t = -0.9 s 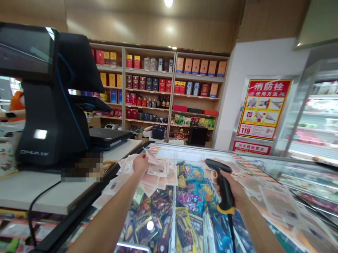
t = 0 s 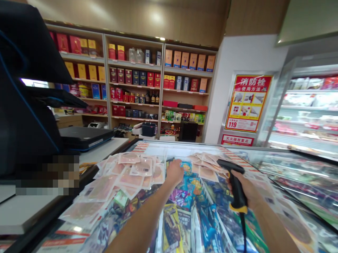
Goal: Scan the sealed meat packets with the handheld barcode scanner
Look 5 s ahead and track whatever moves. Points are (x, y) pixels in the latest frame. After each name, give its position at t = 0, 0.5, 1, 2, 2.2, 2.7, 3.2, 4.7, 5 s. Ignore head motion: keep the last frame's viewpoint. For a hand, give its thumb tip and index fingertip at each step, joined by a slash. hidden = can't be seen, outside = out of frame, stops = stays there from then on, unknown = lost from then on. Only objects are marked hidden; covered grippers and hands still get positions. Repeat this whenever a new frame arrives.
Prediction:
black and yellow barcode scanner: (236, 184) (233, 184) (222, 187) (204, 186) (203, 186) (218, 182) (234, 186) (217, 187) (210, 187)
sealed meat packet: (208, 174) (208, 174) (177, 174) (171, 167) (169, 167) (156, 167) (139, 167) stops
sealed meat packet: hidden hidden hidden hidden hidden hidden (208, 176) (176, 173) (177, 170)
left hand: (180, 168)/(181, 163) (200, 177)/(199, 172) (177, 176)/(173, 176) (167, 170)/(165, 168) (166, 169)/(164, 167) unknown
right hand: (230, 172)/(228, 177) (227, 172)/(226, 176) (218, 173)/(216, 177) (200, 174)/(197, 180) (200, 173)/(196, 179) (213, 171)/(211, 174) (228, 173)/(228, 177) (212, 174)/(212, 179) (205, 174)/(204, 180)

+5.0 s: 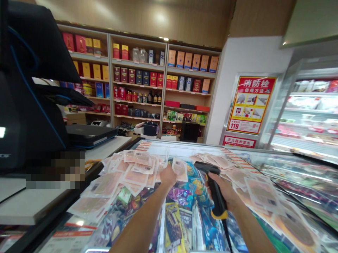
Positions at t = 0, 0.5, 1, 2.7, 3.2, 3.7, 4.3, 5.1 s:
black and yellow barcode scanner: (213, 187) (212, 187) (216, 186) (148, 172) (147, 176) (152, 178) (156, 179) (124, 165)
sealed meat packet: (180, 169) (171, 163) (145, 158) stops
sealed meat packet: hidden hidden hidden hidden (222, 164) (200, 163) (199, 164) (167, 163)
left hand: (175, 172)/(171, 169) (169, 166)/(166, 165) (139, 158)/(139, 153) (149, 165)/(152, 173) (150, 170)/(154, 173) (154, 172)/(160, 174) (156, 175)/(161, 182) (132, 156)/(131, 164)

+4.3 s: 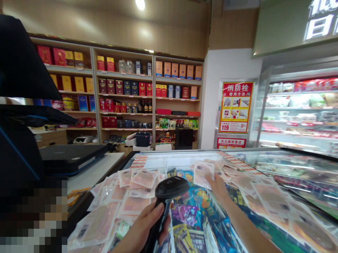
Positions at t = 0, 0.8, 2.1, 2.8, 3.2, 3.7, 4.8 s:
black and yellow barcode scanner: (165, 207) (122, 194) (159, 205) (169, 215) (172, 210) hidden (149, 196)
sealed meat packet: (204, 174) (170, 179) hidden hidden hidden hidden hidden
sealed meat packet: hidden (213, 169) hidden (206, 173) (206, 171) (198, 175) (172, 179)
left hand: (165, 203)/(171, 208) (131, 180)/(130, 190) (160, 198)/(165, 204) (172, 199)/(178, 209) (174, 199)/(177, 209) unknown
right hand: (208, 175)/(206, 173) (175, 179)/(177, 169) unknown

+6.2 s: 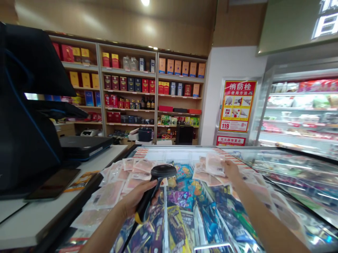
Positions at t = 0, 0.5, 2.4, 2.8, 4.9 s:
black and yellow barcode scanner: (153, 188) (157, 185) (129, 175) (135, 177) (141, 180)
sealed meat packet: (215, 165) (189, 162) (159, 166) (159, 165) hidden
left hand: (158, 180)/(161, 186) (159, 179)/(161, 185) (135, 164)/(136, 170) (142, 167)/(142, 174) (147, 169)/(148, 178)
right hand: (221, 163)/(220, 165) (196, 161)/(195, 163) (169, 166)/(169, 163) (207, 163)/(210, 161) unknown

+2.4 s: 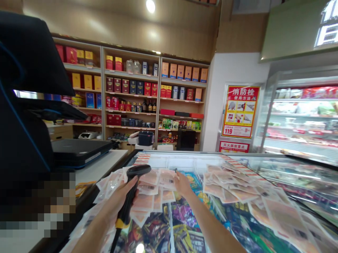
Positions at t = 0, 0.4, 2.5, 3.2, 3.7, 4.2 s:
black and yellow barcode scanner: (131, 190) (139, 194) (146, 198) (130, 192) (140, 195) (158, 206)
sealed meat packet: (215, 171) (215, 171) hidden hidden (170, 179) hidden
left hand: (139, 176)/(140, 184) (148, 180)/(148, 189) (154, 184)/(155, 195) (138, 178)/(139, 186) (148, 181)/(147, 191) (164, 191)/(167, 202)
right hand: (176, 177)/(175, 172) (218, 173)/(222, 171) unknown

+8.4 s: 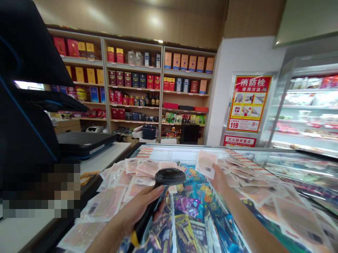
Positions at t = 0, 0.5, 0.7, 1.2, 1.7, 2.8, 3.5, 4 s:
black and yellow barcode scanner: (159, 197) (126, 182) (120, 180) (128, 182) (151, 193) (168, 207) (136, 184) (130, 183)
sealed meat packet: (206, 164) (188, 167) (181, 168) (162, 171) (162, 171) (162, 171) (162, 171) hidden
sealed meat packet: hidden hidden hidden (216, 171) (208, 173) (197, 166) (188, 170) (169, 179)
left hand: (164, 185)/(164, 196) (135, 168)/(134, 179) (131, 169)/(127, 180) (138, 169)/(137, 178) (159, 179)/(160, 190) (175, 194)/(174, 206) (147, 173)/(143, 184) (140, 170)/(139, 179)

